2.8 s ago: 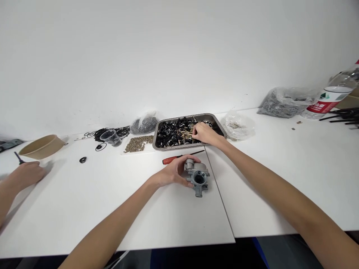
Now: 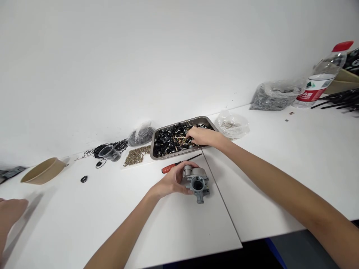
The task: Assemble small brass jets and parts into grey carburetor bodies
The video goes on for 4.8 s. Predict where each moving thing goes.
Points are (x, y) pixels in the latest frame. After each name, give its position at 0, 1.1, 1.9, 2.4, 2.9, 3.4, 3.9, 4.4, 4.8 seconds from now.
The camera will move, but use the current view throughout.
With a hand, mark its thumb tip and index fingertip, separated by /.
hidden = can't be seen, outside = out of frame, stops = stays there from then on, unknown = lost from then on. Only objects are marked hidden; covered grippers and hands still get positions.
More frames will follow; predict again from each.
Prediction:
brass shaft with black lever: hidden (165, 152) (167, 157) (169, 159) (168, 159) stops
left hand: (194, 196)/(197, 167) (169, 155)/(163, 144) (167, 152)/(161, 156) (168, 153)/(162, 158) (167, 153)/(163, 158) (167, 153)/(163, 160) (165, 151)/(162, 160) stops

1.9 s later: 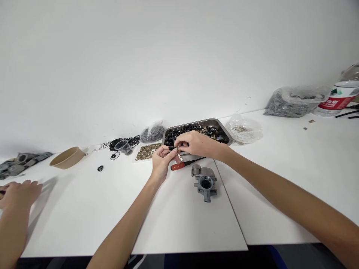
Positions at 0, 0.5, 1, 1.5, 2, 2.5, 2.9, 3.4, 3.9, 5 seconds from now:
brass shaft with black lever: (178, 154) (180, 156) (179, 156) (179, 156) (178, 155) (178, 156) (177, 155) (180, 157) (181, 158) (183, 160)
left hand: (178, 149)/(172, 152) (180, 150)/(172, 155) (179, 150)/(174, 155) (179, 150)/(174, 156) (177, 148)/(173, 157) (177, 148)/(174, 156) (177, 148)/(174, 156) (180, 150)/(178, 158) (182, 152)/(177, 159) (184, 154)/(177, 161)
right hand: (180, 147)/(178, 150) (181, 146)/(178, 151) (183, 146)/(178, 150) (185, 149)/(179, 153) (183, 150)/(180, 151) (183, 150)/(181, 150) (183, 150)/(183, 150) (184, 154)/(183, 154) (185, 154)/(185, 154) (194, 128)/(194, 125)

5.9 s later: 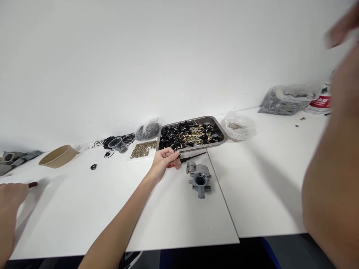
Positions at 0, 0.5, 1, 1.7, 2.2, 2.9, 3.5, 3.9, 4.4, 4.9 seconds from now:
brass shaft with black lever: (179, 157) (178, 156) (178, 157) (178, 157) (182, 159) (179, 171) (180, 172) (180, 172) (184, 178) (185, 178)
small brass disc: hidden hidden hidden hidden hidden hidden hidden (235, 114) (192, 141) (187, 157)
left hand: (180, 151)/(173, 158) (179, 150)/(172, 157) (180, 151)/(172, 158) (179, 151)/(172, 158) (183, 154)/(174, 158) (182, 163)/(171, 166) (183, 164)/(172, 168) (182, 166)/(171, 169) (185, 171)/(173, 171) (185, 173)/(173, 172)

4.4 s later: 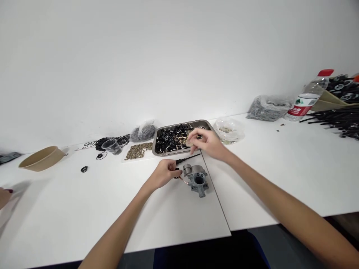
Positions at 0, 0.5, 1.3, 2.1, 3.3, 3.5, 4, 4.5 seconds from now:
small brass disc: (188, 143) (184, 157) (189, 155) stops
left hand: (182, 171)/(170, 171) (182, 173)/(170, 172) (177, 168)/(169, 170) (175, 167)/(166, 169) (177, 162)/(168, 169) (178, 163)/(169, 169) (187, 166)/(180, 174) (185, 176)/(181, 174)
right hand: (191, 139)/(190, 140) (185, 154)/(186, 154) (189, 153)/(191, 154) stops

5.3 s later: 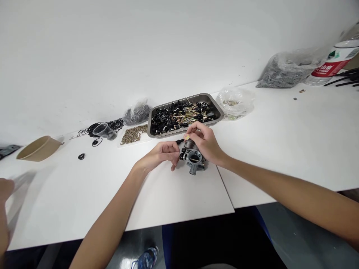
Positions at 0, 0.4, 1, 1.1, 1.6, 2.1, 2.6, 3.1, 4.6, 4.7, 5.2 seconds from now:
red-handled screwdriver: (179, 141) (179, 141) (179, 141) (179, 141) (179, 141) (179, 141) (179, 141) (176, 144) (107, 135) (107, 134) (104, 135)
left hand: (181, 156)/(177, 156) (181, 157)/(179, 156) (180, 158)/(179, 155) (179, 157)/(180, 154) (181, 154)/(179, 156) (182, 154)/(179, 158) (168, 138)/(167, 141) (174, 148)/(173, 146) (103, 125)/(103, 134) (104, 126)/(103, 134) (100, 126)/(98, 133)
right hand: (189, 134)/(190, 135) (188, 134)/(189, 135) (188, 134)/(189, 136) (188, 134)/(189, 136) (188, 134)/(189, 135) (188, 135)/(189, 135) (186, 129)/(189, 123) (186, 142)/(183, 132) (191, 159)/(189, 161) (191, 160)/(188, 161) (190, 159)/(184, 158)

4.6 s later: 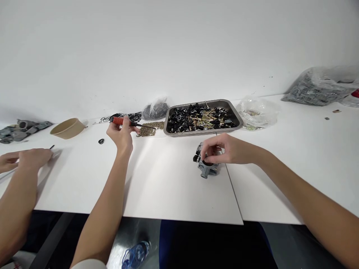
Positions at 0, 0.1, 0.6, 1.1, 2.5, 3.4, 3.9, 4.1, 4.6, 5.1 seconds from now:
red-handled screwdriver: (132, 124) (132, 124) (130, 124) (135, 124) (169, 128) (206, 105) (197, 110) (191, 111) (193, 115) (199, 122)
left hand: (128, 115)/(126, 123) (129, 116)/(126, 123) (125, 115)/(122, 122) (133, 116)/(130, 121) (155, 120)/(160, 124) (208, 102)/(200, 101) (199, 108)/(198, 101) (194, 104)/(196, 101) (196, 107)/(195, 105) (205, 118)/(202, 116)
right hand: (206, 161)/(203, 162) (206, 161)/(202, 162) (205, 160)/(199, 158) (206, 159)/(197, 155) (195, 145)/(197, 143) (199, 143)/(207, 142) (201, 146)/(206, 144) (201, 154)/(199, 144) (204, 175)/(192, 158) (203, 173)/(192, 157)

